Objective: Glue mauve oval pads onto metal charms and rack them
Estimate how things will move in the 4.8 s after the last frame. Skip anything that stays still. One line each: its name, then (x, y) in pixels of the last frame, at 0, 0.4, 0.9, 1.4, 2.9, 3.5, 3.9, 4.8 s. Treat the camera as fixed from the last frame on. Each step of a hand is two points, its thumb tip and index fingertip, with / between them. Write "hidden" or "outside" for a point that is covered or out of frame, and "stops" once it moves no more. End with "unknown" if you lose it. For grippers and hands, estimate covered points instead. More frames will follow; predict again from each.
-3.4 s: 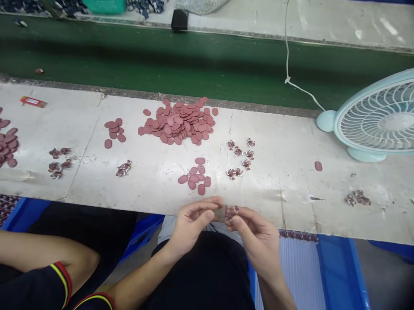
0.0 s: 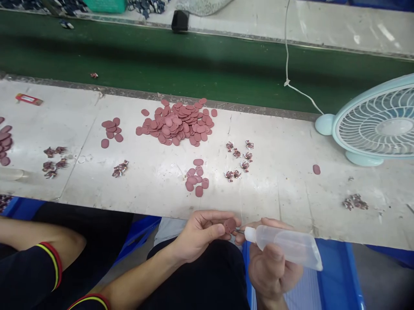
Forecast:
translucent glue bottle: (285, 245) (280, 244) (281, 247) hidden (291, 198) stops
mauve oval pad: (230, 225) (228, 223) (227, 224) (228, 223) (206, 215) (216, 225) (217, 224) (222, 217)
metal charm: (237, 174) (237, 174) (237, 174) (237, 174) (234, 197) (224, 226) (224, 224) (227, 217)
left hand: (226, 227)/(233, 215) (225, 226)/(234, 215) (223, 225)/(232, 213) (224, 223)/(232, 213) (205, 214)/(212, 206) (214, 229)/(219, 212) (216, 229)/(217, 219) (218, 221)/(219, 223)
right hand: (271, 243)/(267, 222) (260, 237)/(262, 220) (259, 238)/(261, 220) unknown

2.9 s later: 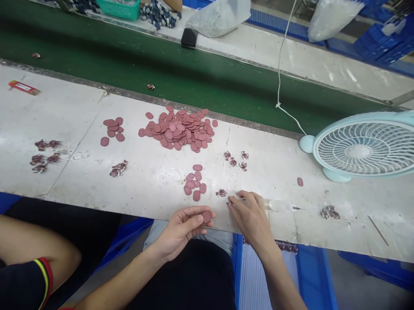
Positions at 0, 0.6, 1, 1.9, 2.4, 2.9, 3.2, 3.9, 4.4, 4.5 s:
translucent glue bottle: (279, 206) (279, 206) (279, 206) (279, 206) (279, 206) (279, 206) (279, 206) (279, 206) (282, 229) (276, 249)
mauve oval pad: (206, 217) (217, 226) (217, 226) (221, 220) (268, 237) (256, 257) (246, 252) (258, 248) hidden hidden
metal charm: (230, 202) (223, 227) (222, 226) (226, 220) (272, 238) (257, 258) (247, 254) (258, 248) hidden hidden
mauve oval pad: (188, 189) (188, 189) (188, 189) (188, 189) (188, 186) (189, 182) (195, 190) (212, 225) (224, 230) (226, 232)
left hand: (205, 217)/(210, 209) (214, 230)/(218, 215) (215, 231)/(216, 222) (218, 223)/(218, 225) (195, 191)/(198, 186) (197, 189)/(198, 179) (199, 193)/(202, 185) (213, 225)/(217, 219) (224, 231)/(229, 220) (225, 233)/(230, 222)
right hand: (233, 206)/(229, 198) (225, 235)/(222, 225) (223, 234)/(219, 225) (226, 229)/(225, 218) (271, 243)/(274, 240) (257, 259)/(256, 257) (249, 254)/(249, 251) (303, 245)/(276, 232) (291, 228)/(272, 218) (271, 244)/(266, 230)

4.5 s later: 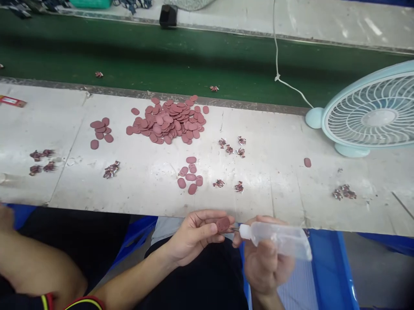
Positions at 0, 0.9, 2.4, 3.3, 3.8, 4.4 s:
translucent glue bottle: (277, 239) (274, 251) hidden (291, 191) stops
mauve oval pad: (223, 224) (220, 223) (193, 203) (204, 209) (210, 217) (214, 218)
metal charm: (214, 89) (214, 89) (214, 89) (198, 207) (204, 218) (208, 221)
left hand: (218, 226)/(225, 213) (218, 226)/(226, 214) (193, 201)/(200, 195) (204, 210)/(206, 206) (211, 220)/(210, 224) (213, 225)/(213, 225)
right hand: (267, 236)/(262, 220) (251, 242)/(258, 224) (251, 98)/(252, 99) (212, 216)/(211, 206) (218, 224)/(218, 214) (222, 225)/(221, 217)

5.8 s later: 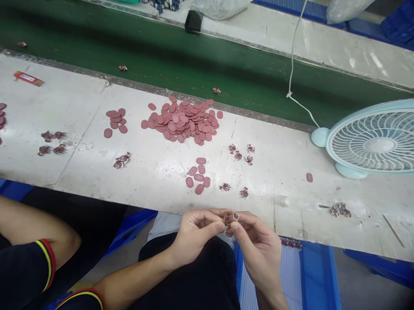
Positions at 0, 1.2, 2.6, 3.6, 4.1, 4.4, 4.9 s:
mauve oval pad: (229, 219) (256, 253) (244, 246) hidden hidden hidden hidden
metal charm: (234, 217) (260, 257) (247, 248) hidden hidden hidden hidden
metal charm: (217, 90) (217, 90) (217, 90) (259, 116) hidden hidden hidden
metal charm: (123, 68) (123, 68) (123, 68) (123, 68) (123, 68) (143, 13) (207, 70)
left hand: (225, 225)/(226, 228) (194, 188)/(195, 180) (189, 186)/(186, 175) (178, 185)/(183, 178) unknown
right hand: (233, 226)/(233, 218) (258, 254)/(256, 252) (246, 247)/(248, 246) (271, 88)/(270, 93) unknown

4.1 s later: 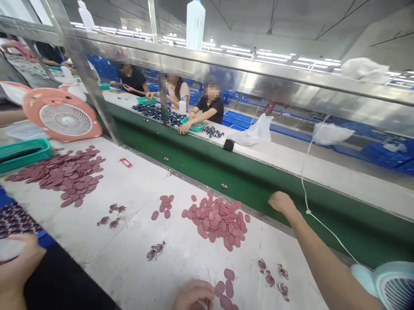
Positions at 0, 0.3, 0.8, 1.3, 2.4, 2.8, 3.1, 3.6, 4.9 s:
metal charm: (224, 186) (227, 188) (258, 234) hidden hidden hidden hidden hidden hidden

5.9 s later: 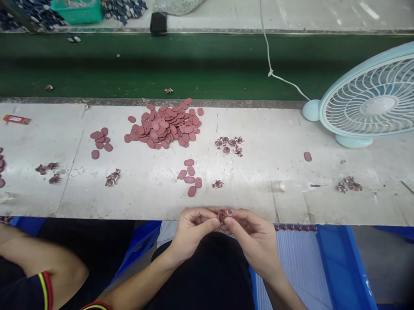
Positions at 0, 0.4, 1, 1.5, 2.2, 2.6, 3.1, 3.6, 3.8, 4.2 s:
translucent glue bottle: (289, 186) (289, 186) (289, 186) (289, 186) (290, 186) (288, 215) (284, 234) (281, 235) (285, 239) (288, 240)
metal charm: (227, 215) (298, 242) (270, 242) (268, 240) (278, 238) hidden hidden hidden hidden hidden
mauve oval pad: (223, 215) (295, 238) (269, 239) (267, 238) (278, 238) hidden hidden hidden hidden hidden
mauve oval pad: (192, 191) (192, 190) (191, 193) (189, 193) (218, 218) (227, 219) stops
left hand: (220, 221)/(221, 224) (193, 200)/(191, 193) (192, 198)/(192, 190) (194, 198)/(194, 188) (216, 221)/(219, 209) (223, 215)/(229, 207) (223, 219)/(230, 205) stops
right hand: (228, 222)/(226, 217) (299, 246)/(299, 243) (264, 239)/(266, 236) (268, 235)/(269, 235) (315, 188)/(292, 178) (295, 214)/(275, 204) (266, 230)/(259, 211) (257, 229)/(258, 213) (261, 230)/(259, 214) (268, 232)/(262, 214)

